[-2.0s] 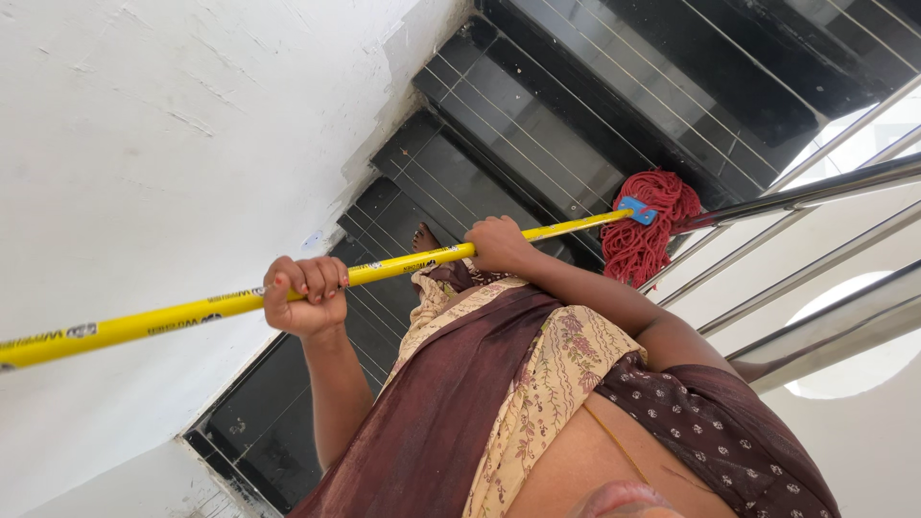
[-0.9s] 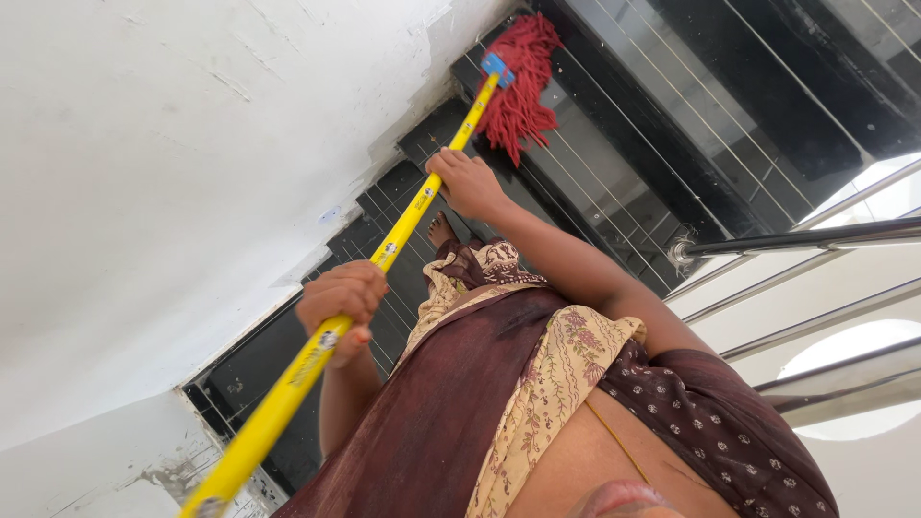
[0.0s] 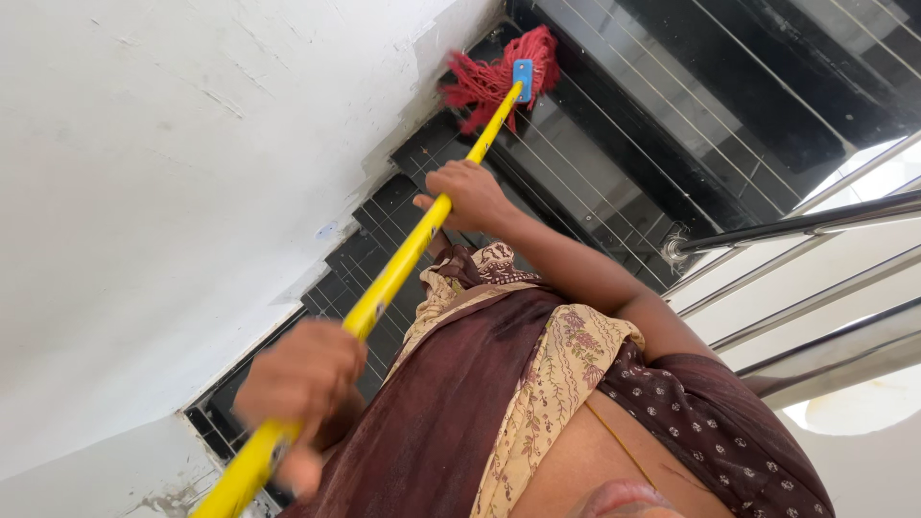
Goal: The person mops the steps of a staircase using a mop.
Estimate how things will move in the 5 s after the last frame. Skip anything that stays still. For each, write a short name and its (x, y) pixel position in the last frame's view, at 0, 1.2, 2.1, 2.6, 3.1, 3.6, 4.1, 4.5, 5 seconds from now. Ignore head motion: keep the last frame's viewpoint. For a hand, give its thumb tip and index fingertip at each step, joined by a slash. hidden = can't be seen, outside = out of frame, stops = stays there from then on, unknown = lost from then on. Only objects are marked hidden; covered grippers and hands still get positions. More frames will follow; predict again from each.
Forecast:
red string mop with yellow handle: (430, 222) (449, 189) (440, 253) (450, 207) (448, 171) (464, 245) (442, 245) (438, 169) (437, 235)
left hand: (294, 485)/(309, 423) (429, 306)/(405, 298) (231, 347)/(263, 337) (391, 336)/(379, 322) (416, 264)/(402, 268) (292, 257)/(317, 265) (279, 341)/(292, 334) (405, 262)/(394, 266) (279, 274)/(291, 282)
right hand: (422, 205)/(446, 199) (456, 172)/(452, 152) (472, 250)/(476, 239) (458, 186)/(470, 183) (464, 165)/(462, 141) (493, 258)/(508, 239) (474, 242)/(469, 236) (460, 173)/(449, 137) (464, 232)/(477, 214)

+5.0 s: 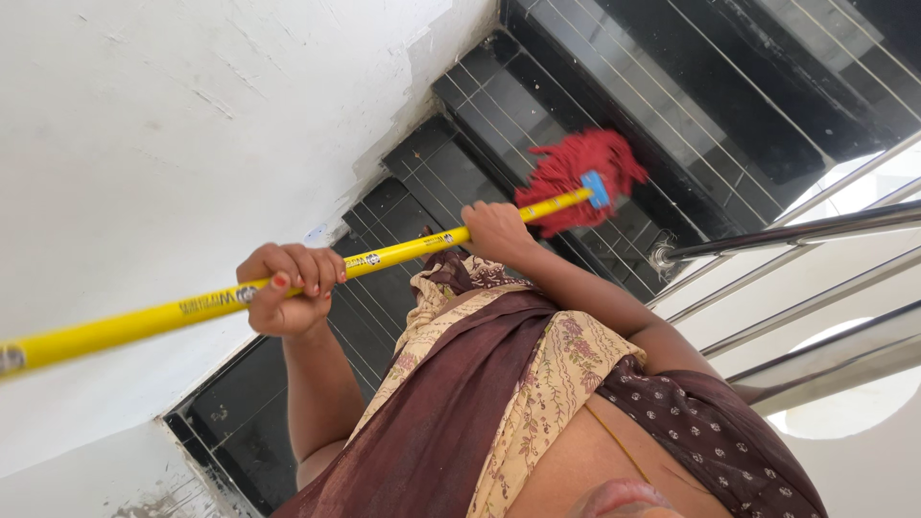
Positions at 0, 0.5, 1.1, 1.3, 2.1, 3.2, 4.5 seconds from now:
red string mop with yellow handle: (436, 242) (437, 256) (429, 183) (417, 208) (434, 255) (456, 256) (442, 254)
left hand: (279, 277)/(291, 285) (264, 318)/(293, 315) (377, 270)/(374, 272) (300, 281)/(313, 286) (304, 352)/(309, 344) (316, 304)/(325, 312) (276, 276)/(293, 285)
right hand: (461, 240)/(474, 222) (470, 253)/(469, 246) (443, 186)/(444, 159) (437, 205)/(444, 185) (463, 246)/(460, 239) (484, 262)/(488, 252) (477, 260)/(479, 251)

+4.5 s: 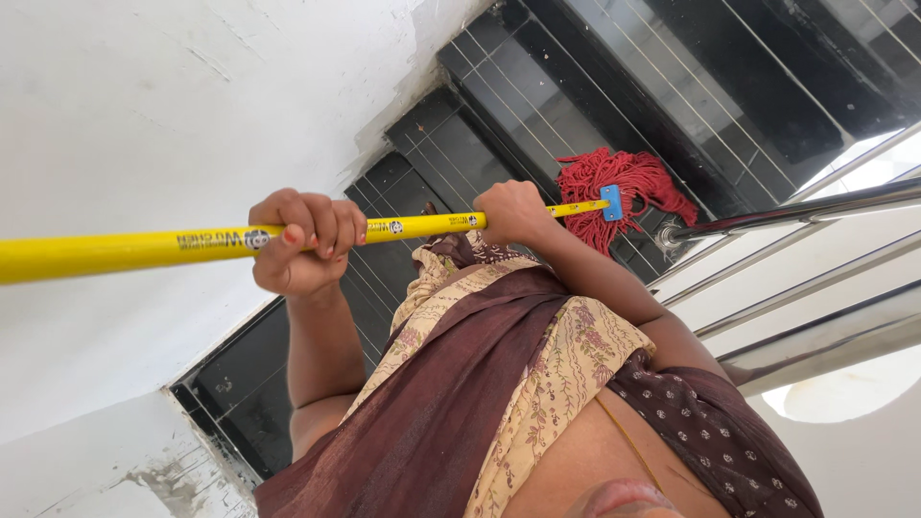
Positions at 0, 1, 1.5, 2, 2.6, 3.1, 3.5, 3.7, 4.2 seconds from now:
red string mop with yellow handle: (455, 223) (449, 173) (460, 208) (449, 141) (442, 206) (442, 201) (434, 140) (427, 148) (447, 209)
left hand: (285, 231)/(302, 244) (332, 232)/(334, 238) (302, 194)/(317, 207) (425, 229)/(407, 229) (292, 215)/(298, 223) (310, 275)/(311, 275) (385, 224)/(378, 231) (350, 222)/(347, 229) (273, 180)/(279, 194)
right hand: (488, 233)/(491, 224) (471, 172)/(476, 161) (495, 218)/(489, 208) (457, 132)/(455, 117) (472, 213)/(478, 204) (463, 206)/(466, 195) (445, 138)/(447, 124) (445, 146)/(447, 132) (472, 229)/(484, 221)

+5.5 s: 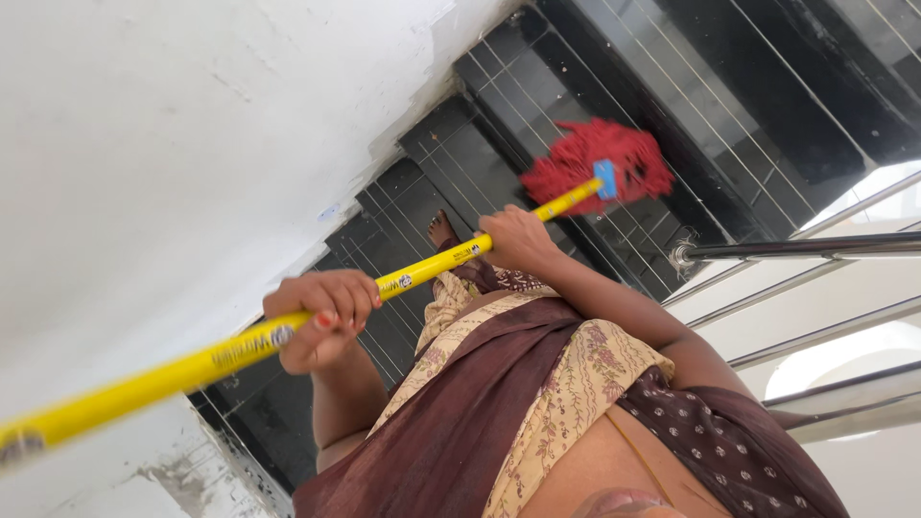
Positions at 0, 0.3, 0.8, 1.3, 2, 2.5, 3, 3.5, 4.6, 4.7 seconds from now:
red string mop with yellow handle: (462, 253) (476, 275) (473, 267) (500, 194) (577, 207) (594, 226) (577, 219) (540, 207) (430, 220) (426, 240)
left hand: (325, 322)/(331, 328) (340, 301)/(338, 311) (348, 407)/(340, 372) (422, 269)/(411, 269) (504, 235)/(481, 231) (543, 239)/(513, 233) (519, 268)/(487, 246) (481, 280)/(448, 260) (336, 380)/(328, 348) (335, 428)/(327, 388)
right hand: (477, 239)/(491, 234) (508, 279)/(512, 272) (493, 265)/(490, 248) (493, 177)/(510, 182) (561, 199)/(571, 208) (591, 220)/(598, 225) (566, 207)/(575, 213) (523, 196)/(533, 199) (423, 211)/(433, 204) (426, 232)/(434, 222)

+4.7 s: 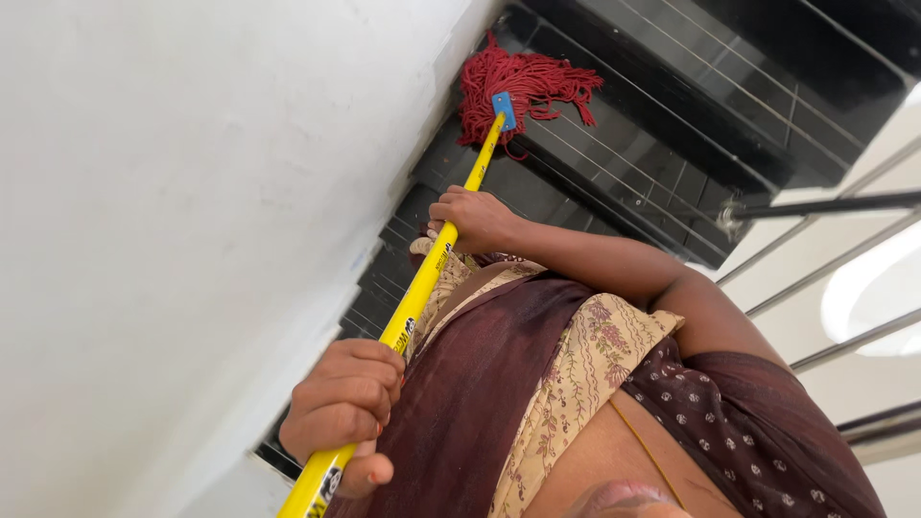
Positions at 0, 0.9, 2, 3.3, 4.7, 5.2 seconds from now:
red string mop with yellow handle: (439, 253) (481, 224) (464, 253) (506, 262) (587, 256) (505, 187)
left hand: (383, 481)/(371, 435) (478, 299)/(467, 311) (430, 421)/(423, 419) (496, 444)/(477, 455) (501, 280)/(486, 286) (401, 350)/(393, 315)
right hand: (441, 238)/(446, 226) (480, 191)/(482, 179) (468, 211)/(470, 204) (477, 216)/(496, 214) (577, 239)/(592, 245) (476, 188)/(491, 176)

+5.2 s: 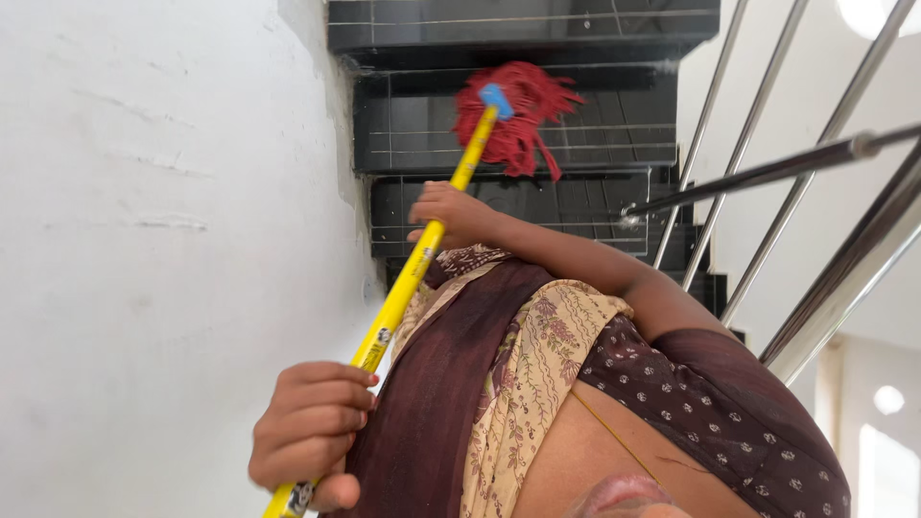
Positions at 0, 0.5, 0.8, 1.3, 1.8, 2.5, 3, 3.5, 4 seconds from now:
red string mop with yellow handle: (424, 250) (442, 239) (509, 207) (477, 246) (374, 258) (470, 233) (476, 235) (372, 233) (405, 232)
left hand: (354, 499)/(350, 447) (357, 369)/(359, 368) (428, 276)/(425, 287) (397, 371)/(398, 366) (355, 444)/(353, 416) (381, 360)/(385, 357) (376, 405)/(369, 397) (342, 454)/(331, 440) (296, 447)/(307, 417)
right hand: (413, 244)/(421, 226) (431, 227)/(449, 222) (507, 190)/(522, 191) (472, 233)/(482, 229) (369, 246)/(377, 235) (475, 217)/(487, 208) (488, 209)/(500, 201) (387, 223)/(385, 208) (409, 225)/(424, 207)

